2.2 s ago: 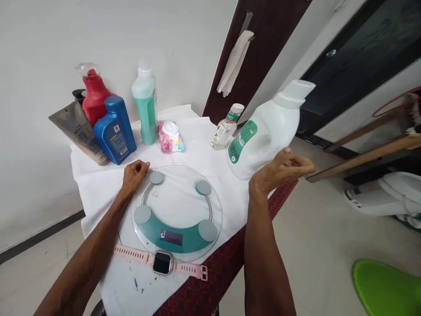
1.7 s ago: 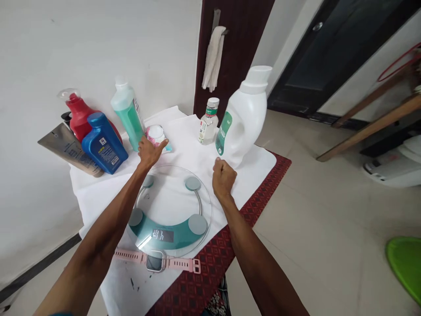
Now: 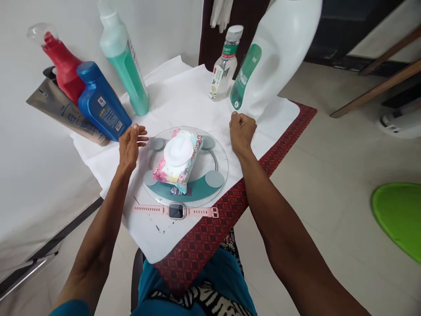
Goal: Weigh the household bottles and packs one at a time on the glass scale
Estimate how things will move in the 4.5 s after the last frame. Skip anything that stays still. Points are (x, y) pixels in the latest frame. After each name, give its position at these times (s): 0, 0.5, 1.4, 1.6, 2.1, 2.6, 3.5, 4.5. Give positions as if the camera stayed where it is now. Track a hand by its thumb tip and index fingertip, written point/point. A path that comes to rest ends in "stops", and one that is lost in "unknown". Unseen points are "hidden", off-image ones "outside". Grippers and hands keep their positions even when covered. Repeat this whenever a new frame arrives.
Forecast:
colorful wet wipes pack: (178, 158) (178, 158) (160, 122) (169, 95) (200, 76) (200, 82) stops
translucent bottle of green liquid: (125, 63) (125, 63) (125, 63) (125, 63) (125, 63) (125, 63) (129, 66) (145, 104)
left hand: (137, 117)/(144, 131) (138, 126)/(141, 137) (162, 125)/(153, 122) (169, 93)/(160, 92) (208, 77)/(195, 69) (151, 77)/(123, 57) (117, 47)/(114, 77) unknown
right hand: (233, 112)/(230, 126) (234, 111)/(230, 126) (229, 112)/(230, 123) (228, 112)/(224, 124) (226, 114)/(219, 123) (225, 116)/(219, 126) (227, 114)/(221, 125) (226, 112)/(221, 123)

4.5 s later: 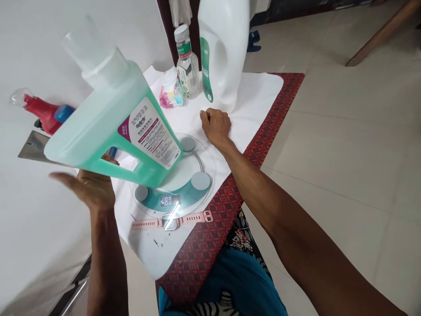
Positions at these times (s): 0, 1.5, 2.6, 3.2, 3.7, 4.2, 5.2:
translucent bottle of green liquid: (124, 127) (117, 119) (170, 72) stops
blue plastic bottle: (64, 114) (64, 114) (64, 114) (64, 114) (95, 140) (81, 135) (143, 142)
right hand: (203, 111)/(201, 123) (204, 107)/(201, 119) (205, 103)/(205, 120) (180, 133)/(186, 143) (180, 129)/(187, 142) (181, 121)/(189, 138) (179, 116)/(189, 137)

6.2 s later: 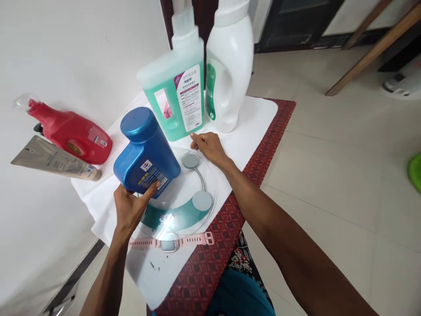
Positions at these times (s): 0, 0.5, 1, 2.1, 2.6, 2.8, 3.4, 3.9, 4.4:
blue plastic bottle: (147, 158) (144, 108) (142, 77) (140, 94) stops
beige squeeze tube: (53, 161) (53, 161) (53, 161) (56, 163) (36, 156) (121, 160) (133, 100) stops

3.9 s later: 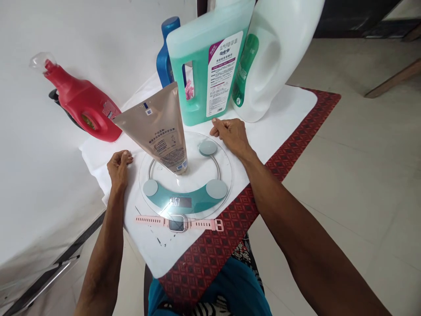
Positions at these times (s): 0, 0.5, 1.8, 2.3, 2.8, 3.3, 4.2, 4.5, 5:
red detergent bottle: (87, 107) (87, 107) (87, 107) (87, 107) (54, 121) (146, 125) (159, 123) stops
left hand: (128, 149)/(128, 154) (165, 168)/(150, 147) (153, 97)/(134, 90) (83, 105)/(90, 124) (40, 124)/(59, 158) (134, 142)/(125, 169) (124, 143)/(128, 154) (129, 147)/(130, 156) (110, 139)/(127, 153)

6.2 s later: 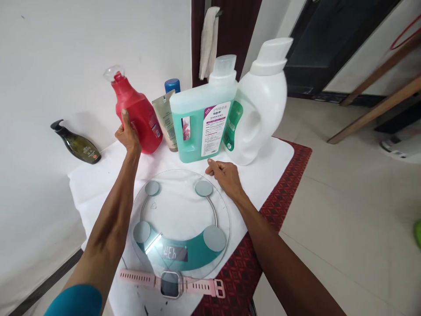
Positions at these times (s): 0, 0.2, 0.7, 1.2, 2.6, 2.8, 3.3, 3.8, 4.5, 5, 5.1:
dark olive pump bottle: (80, 147) (80, 147) (80, 147) (79, 146) (171, 191) (171, 191) (171, 191) (171, 191) (148, 136) (157, 137) (158, 138)
left hand: (111, 114)/(129, 131) (127, 113)/(136, 131) (85, 133)/(53, 135) (92, 146)/(73, 150) (129, 189)/(140, 170) (104, 171)/(119, 175) (114, 174)/(124, 181) (162, 214)/(149, 176) (164, 145)/(149, 141) (168, 144)/(153, 141) (167, 144)/(147, 137)
right hand: (205, 157)/(206, 176) (205, 157)/(206, 176) (203, 159)/(205, 175) (203, 159)/(205, 174) (204, 157)/(205, 175) (203, 157)/(205, 174) (203, 158)/(201, 169) (205, 157)/(206, 176) stops

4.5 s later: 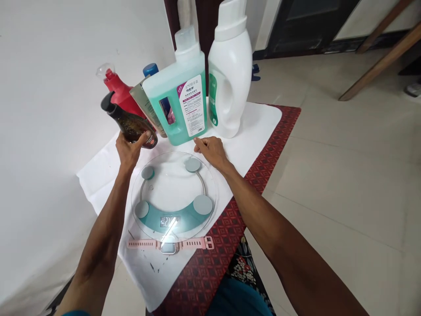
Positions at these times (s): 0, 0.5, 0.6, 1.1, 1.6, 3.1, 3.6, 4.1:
dark olive pump bottle: (134, 126) (145, 125) (146, 127) (148, 131) stops
large white detergent jug: (230, 75) (230, 75) (230, 75) (230, 75) (228, 83) (166, 141) (171, 134) (171, 134)
left hand: (149, 131)/(137, 130) (157, 131)/(143, 130) (156, 130)/(136, 127) (125, 155)/(126, 159) (133, 157)/(133, 162) (143, 160)/(143, 159) stops
right hand: (191, 136)/(195, 153) (193, 138)/(196, 153) (193, 138)/(196, 153) (194, 130)/(206, 119) (217, 81)/(230, 96) (137, 175)/(171, 191) unknown

